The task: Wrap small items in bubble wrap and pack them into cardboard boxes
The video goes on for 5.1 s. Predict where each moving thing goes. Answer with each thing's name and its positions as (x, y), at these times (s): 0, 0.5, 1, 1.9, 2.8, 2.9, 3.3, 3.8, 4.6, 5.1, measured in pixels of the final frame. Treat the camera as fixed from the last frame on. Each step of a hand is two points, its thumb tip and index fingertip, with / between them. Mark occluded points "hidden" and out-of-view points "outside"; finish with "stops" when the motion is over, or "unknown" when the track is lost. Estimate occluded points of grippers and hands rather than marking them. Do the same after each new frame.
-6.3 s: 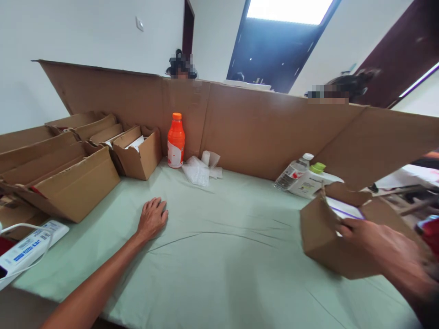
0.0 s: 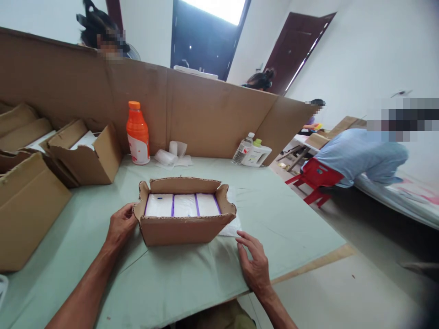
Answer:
cardboard box of purple-edged tissue packs: (184, 213) (179, 198) (173, 193) (176, 193) stops
large bubble wrap sheet: (232, 219) (232, 219) (224, 210) (191, 242) (200, 242) (199, 242) (197, 242) (198, 244) (184, 169) (179, 179)
left hand: (141, 212)/(140, 211) (142, 209)/(145, 206) (139, 207)/(137, 205) (123, 206)/(121, 201) (173, 245)/(178, 238) (170, 242)/(172, 234) (170, 242)/(167, 234) (175, 251)/(181, 245) (166, 181)/(161, 181) (167, 188)/(152, 201)
right hand: (239, 243)/(235, 238) (204, 216)/(207, 210) (220, 228)/(217, 215) (207, 241)/(201, 238) (230, 236)/(226, 228) (228, 233)/(225, 225) (221, 231)/(221, 231) (221, 249)/(214, 242) (206, 173)/(200, 172) (197, 173)/(195, 173)

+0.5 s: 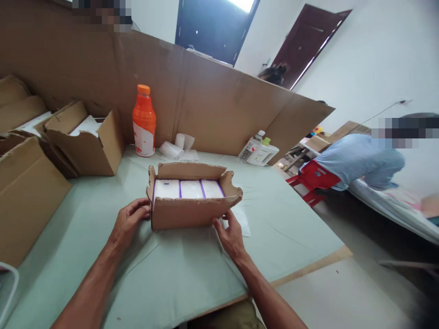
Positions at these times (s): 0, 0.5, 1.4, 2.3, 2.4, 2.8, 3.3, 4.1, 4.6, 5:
large bubble wrap sheet: (240, 219) (232, 210) (202, 243) (209, 243) (208, 243) (207, 244) (208, 245) (202, 167) (195, 178) (192, 180)
left hand: (151, 208)/(153, 204) (147, 205)/(144, 202) (129, 203)/(127, 198) (184, 246)/(188, 239) (181, 243)/(181, 234) (180, 242)/(176, 234) (186, 253)/(190, 246) (186, 181)/(176, 180) (186, 189)/(168, 202) (191, 168)/(183, 178)
right hand: (215, 216)/(217, 210) (229, 229)/(226, 215) (221, 245)/(214, 241) (240, 238)/(235, 228) (237, 234)/(234, 225) (232, 233)/(232, 233) (232, 251)/(224, 244) (227, 173)/(217, 171) (214, 172)/(209, 171) (204, 175)/(196, 182)

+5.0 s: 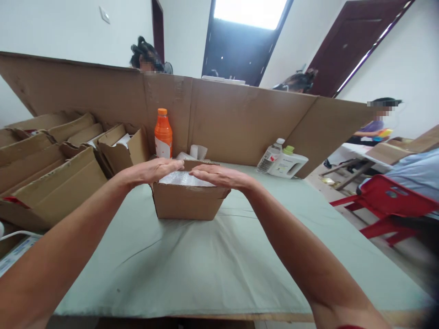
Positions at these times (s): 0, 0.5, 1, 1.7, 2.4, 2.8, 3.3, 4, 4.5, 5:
cardboard box of purple-edged tissue packs: (189, 193) (189, 193) (192, 189) (150, 174) (92, 181) (96, 180) stops
large bubble wrap sheet: (187, 178) (189, 179) (190, 179) (146, 170) (88, 172) (89, 173) (89, 173) (89, 173) (101, 185) (147, 127)
left hand: (183, 167)/(180, 177) (141, 176)/(143, 168) (164, 210)/(157, 192) (122, 221)/(105, 201) (112, 232)/(93, 214) (117, 242)/(119, 229) (142, 209)/(149, 204) (153, 194)/(158, 190) stops
right hand: (194, 174)/(192, 181) (238, 182)/(232, 181) (214, 207)/(214, 201) (177, 192)/(181, 183) (123, 213)/(122, 193) (119, 218)/(123, 200) (113, 299)/(107, 271) (123, 217)/(109, 216) (102, 175)/(106, 169) (151, 119)/(157, 122)

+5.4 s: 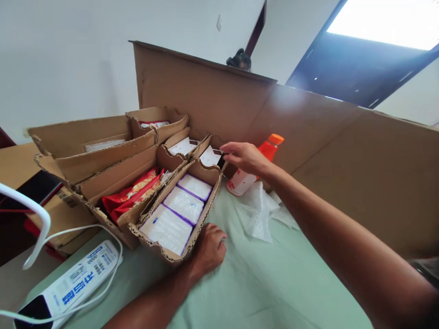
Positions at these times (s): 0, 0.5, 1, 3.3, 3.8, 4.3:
small bubble wrap piece: (165, 178) (165, 178) (165, 178) (165, 178) (166, 172) (166, 164)
right hand: (225, 158)/(219, 151) (211, 169)/(202, 171) (204, 172)/(204, 171) (293, 189)/(292, 189) (160, 186)/(162, 178) (184, 157)/(179, 157)

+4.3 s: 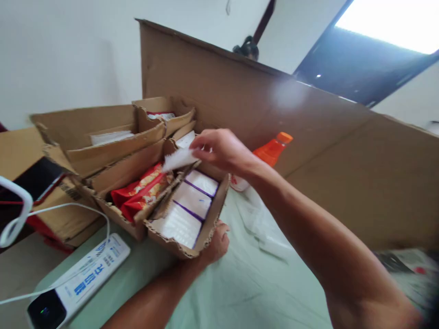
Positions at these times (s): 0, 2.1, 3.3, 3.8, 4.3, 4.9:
small bubble wrap piece: (178, 160) (276, 248) stops
folded bubble wrap piece: (111, 137) (252, 150) hidden hidden hidden (268, 195)
curled bubble wrap strip: hidden hidden hidden hidden (228, 128) (297, 217)
right hand: (196, 153)/(190, 153) (262, 156)/(257, 157) (172, 113)/(168, 112) unknown

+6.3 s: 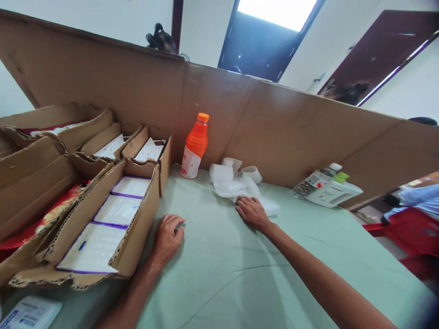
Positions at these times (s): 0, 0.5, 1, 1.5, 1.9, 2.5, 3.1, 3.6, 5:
cardboard box of purple-edged tissue packs: (103, 226) (103, 226) (103, 226) (103, 226) (103, 226) (103, 226) (203, 264) (230, 271) (215, 187)
large bubble wrap sheet: (244, 190) (251, 189) (260, 179) (272, 195) (279, 197) (276, 202) stops
left hand: (178, 226)/(186, 223) (178, 226)/(186, 223) (179, 226)/(185, 223) (179, 226)/(185, 223) (179, 226)/(186, 223) (190, 243)/(199, 219) (201, 287)/(214, 246) outside/(161, 284) (192, 212)/(180, 197)
right hand: (237, 206)/(236, 207) (237, 208)/(236, 193) (263, 170)/(262, 173) (244, 193)/(245, 187) (259, 201)/(257, 195) (244, 262)/(237, 248) (258, 261)/(251, 250) (294, 281)/(271, 268) (265, 225)/(259, 216)

